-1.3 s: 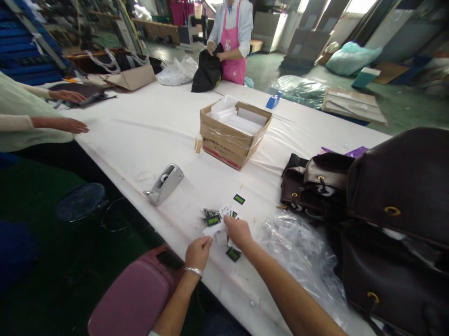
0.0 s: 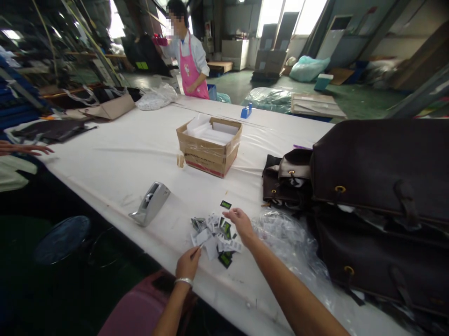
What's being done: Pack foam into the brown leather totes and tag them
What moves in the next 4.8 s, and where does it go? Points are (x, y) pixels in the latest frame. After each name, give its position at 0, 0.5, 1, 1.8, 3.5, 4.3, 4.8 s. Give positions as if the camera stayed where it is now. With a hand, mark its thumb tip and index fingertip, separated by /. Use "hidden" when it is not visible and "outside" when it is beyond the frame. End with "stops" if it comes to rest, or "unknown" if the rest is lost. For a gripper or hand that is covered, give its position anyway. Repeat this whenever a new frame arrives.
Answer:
black, green and white hang tag: (227, 229) (256, 237) hidden hidden hidden hidden hidden
left hand: (200, 250)/(200, 248) (199, 255)/(198, 251) (275, 299)/(265, 277) unknown
right hand: (230, 209)/(230, 213) (270, 208)/(270, 209) outside unknown

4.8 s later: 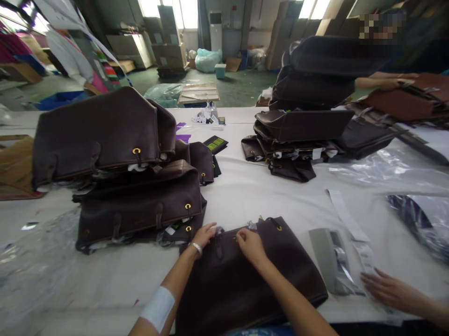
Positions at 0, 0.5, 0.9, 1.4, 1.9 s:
left hand: (215, 230)/(216, 224) (212, 239)/(215, 228) (211, 237)/(214, 234) (204, 240)/(209, 237) (201, 239)/(206, 234)
right hand: (239, 236)/(237, 239) (225, 238)/(223, 241) (238, 248)/(234, 244) (235, 257)/(234, 260) (236, 248)/(236, 250)

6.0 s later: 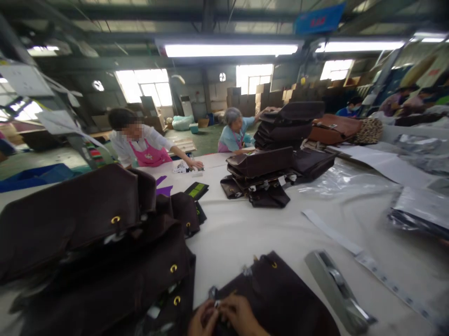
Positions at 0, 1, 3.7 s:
black, green and white hang tag: (220, 309) (223, 318) outside
dark brown leather tote: (277, 303) (277, 303) outside
left hand: (218, 304)/(215, 301) (208, 314)/(207, 308) outside
right hand: (223, 303)/(219, 302) (229, 327)/(224, 320) (284, 334)/outside

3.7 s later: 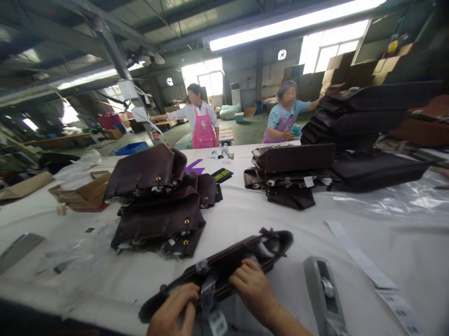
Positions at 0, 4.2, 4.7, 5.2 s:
dark brown leather tote: (219, 285) hidden hidden (226, 257)

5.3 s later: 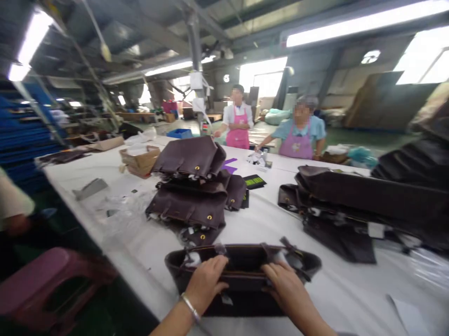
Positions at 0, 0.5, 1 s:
dark brown leather tote: (243, 280) (233, 283) (224, 289)
left hand: (225, 287)/(229, 263) (223, 280)/(226, 246) (221, 279)/(226, 269)
right hand: (274, 285)/(263, 274) (279, 289)/(266, 255) (278, 282)/(271, 269)

